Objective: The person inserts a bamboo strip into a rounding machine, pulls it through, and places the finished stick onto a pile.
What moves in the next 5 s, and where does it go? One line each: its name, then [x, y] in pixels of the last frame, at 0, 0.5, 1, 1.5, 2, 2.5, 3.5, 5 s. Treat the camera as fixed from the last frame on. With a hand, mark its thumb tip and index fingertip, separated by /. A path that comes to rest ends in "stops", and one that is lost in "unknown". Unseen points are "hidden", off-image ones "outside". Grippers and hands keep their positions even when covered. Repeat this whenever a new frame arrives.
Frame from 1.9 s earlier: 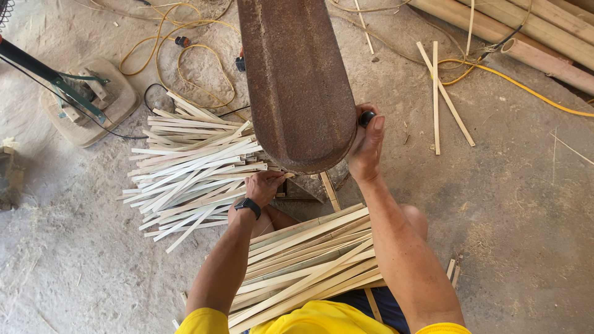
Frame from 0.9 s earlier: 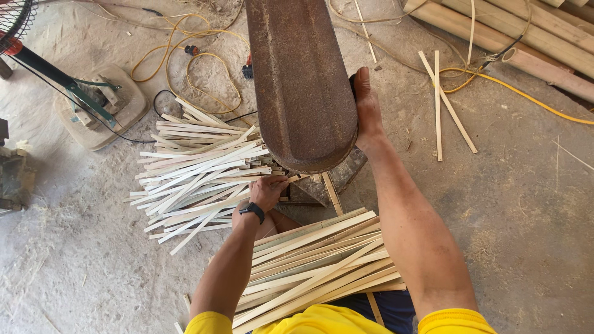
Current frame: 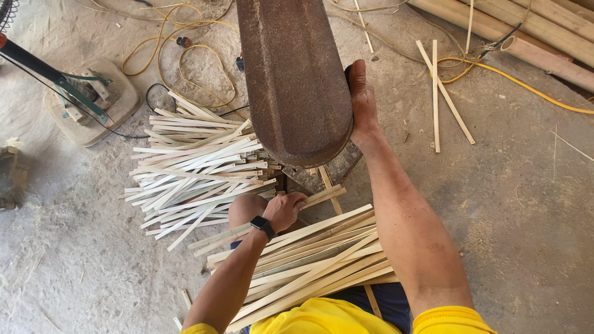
black machine lever knob: [350, 72] [351, 75] [350, 76] [356, 87] [365, 113] [368, 128] [352, 71] [364, 111]
thin bamboo strip: [265, 217] [237, 196] [223, 191] [225, 190] [226, 189] [226, 188] [215, 174] hidden
thin bamboo strip: [271, 221] [270, 222] [270, 222] [270, 222] [270, 222] [270, 222] [270, 222] [226, 193]
left hand: [303, 201]/[304, 198] [279, 184]/[277, 180] [281, 175]/[279, 173] [283, 175]/[281, 173] [284, 175]/[282, 173] [284, 175]/[281, 173] [277, 176]/[271, 166] [286, 176]/[285, 172]
right hand: [361, 68]/[332, 87] [360, 71]/[337, 93] [359, 71]/[336, 97] [369, 88]/[343, 107] [377, 115]/[351, 117] [379, 128]/[354, 126] [363, 64]/[337, 79] [375, 114]/[349, 117]

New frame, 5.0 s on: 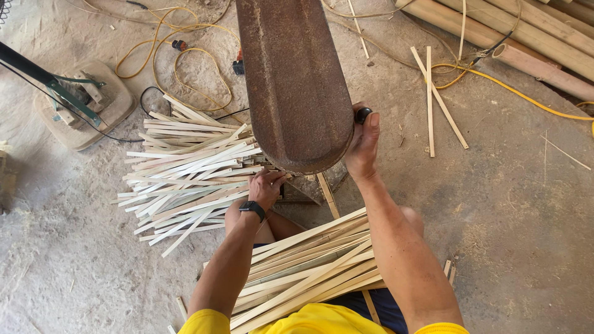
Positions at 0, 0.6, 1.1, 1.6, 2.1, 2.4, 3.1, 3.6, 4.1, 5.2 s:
black machine lever knob: [363, 115] [366, 127] [366, 134] [366, 136] [356, 104] [344, 76] [349, 71] [348, 73] [349, 77] [365, 122]
thin bamboo strip: [224, 196] [223, 196] [223, 196] [224, 196] [223, 196] [213, 183] hidden hidden hidden hidden
thin bamboo strip: hidden hidden hidden hidden hidden hidden [280, 232] [233, 196] [219, 193] [223, 192]
left hand: [284, 179]/[283, 175] [284, 179]/[282, 175] [284, 179]/[283, 174] [284, 179]/[283, 175] [284, 178]/[283, 175] [263, 174]/[261, 166] [309, 216]/[311, 211] [275, 183]/[275, 179] [276, 178]/[275, 175] [286, 175]/[283, 175]
right hand: [374, 118]/[348, 120] [376, 128]/[351, 124] [376, 135]/[350, 130] [376, 141]/[352, 134] [367, 105]/[345, 117] [354, 66]/[328, 72] [359, 68]/[333, 82] [356, 71]/[326, 85] [357, 75]/[330, 91] [375, 125]/[351, 123]

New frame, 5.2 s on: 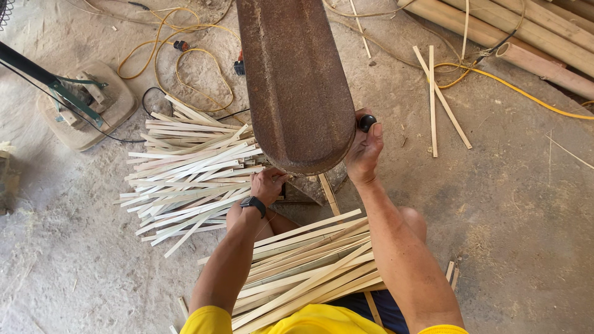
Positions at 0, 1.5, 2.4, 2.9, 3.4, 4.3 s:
black machine lever knob: [367, 122] [350, 81] [352, 80] [353, 83] [359, 96] [368, 129]
thin bamboo strip: [225, 193] [215, 184] hidden hidden hidden hidden
thin bamboo strip: [281, 236] [281, 236] [224, 193] stops
left hand: [287, 176]/[284, 176] [265, 176]/[262, 167] [283, 178]/[281, 174] stops
right hand: [376, 125]/[352, 123] [362, 71]/[340, 81] [365, 74]/[339, 83] [367, 76]/[339, 84] [371, 98]/[347, 96] [379, 131]/[357, 120]

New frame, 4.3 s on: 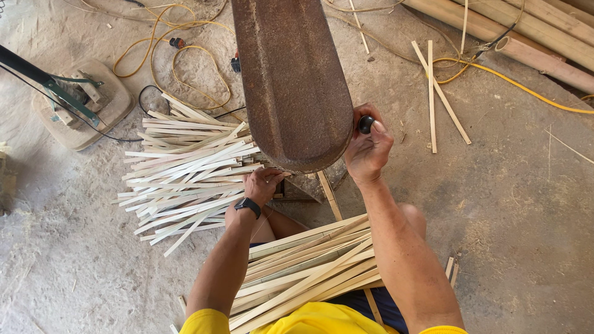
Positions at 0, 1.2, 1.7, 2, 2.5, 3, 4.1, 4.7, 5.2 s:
black machine lever knob: [367, 124] [349, 74] [351, 71] [350, 73] [350, 72] [351, 71] [363, 94] [366, 122] [348, 65]
bundle of bamboo strips: [305, 267] [305, 267] [308, 276] [303, 270] [301, 254] stops
thin bamboo strip: hidden hidden hidden hidden [265, 225] [257, 215] [226, 191] [226, 192] [196, 209]
left hand: [283, 175]/[280, 173] [264, 187]/[252, 173] [326, 294]/[309, 259] [314, 286]/[298, 247] [292, 202]/[291, 202] [292, 189]/[298, 182] [285, 174]/[284, 172] [285, 174]/[284, 171] [250, 180]/[253, 175]
right hand: [377, 127]/[355, 116] [362, 67]/[332, 80] [365, 67]/[337, 78] [365, 67]/[334, 80] [365, 69]/[332, 83] [364, 69]/[333, 83] [374, 95]/[348, 99] [376, 126]/[355, 116] [357, 61]/[325, 71]

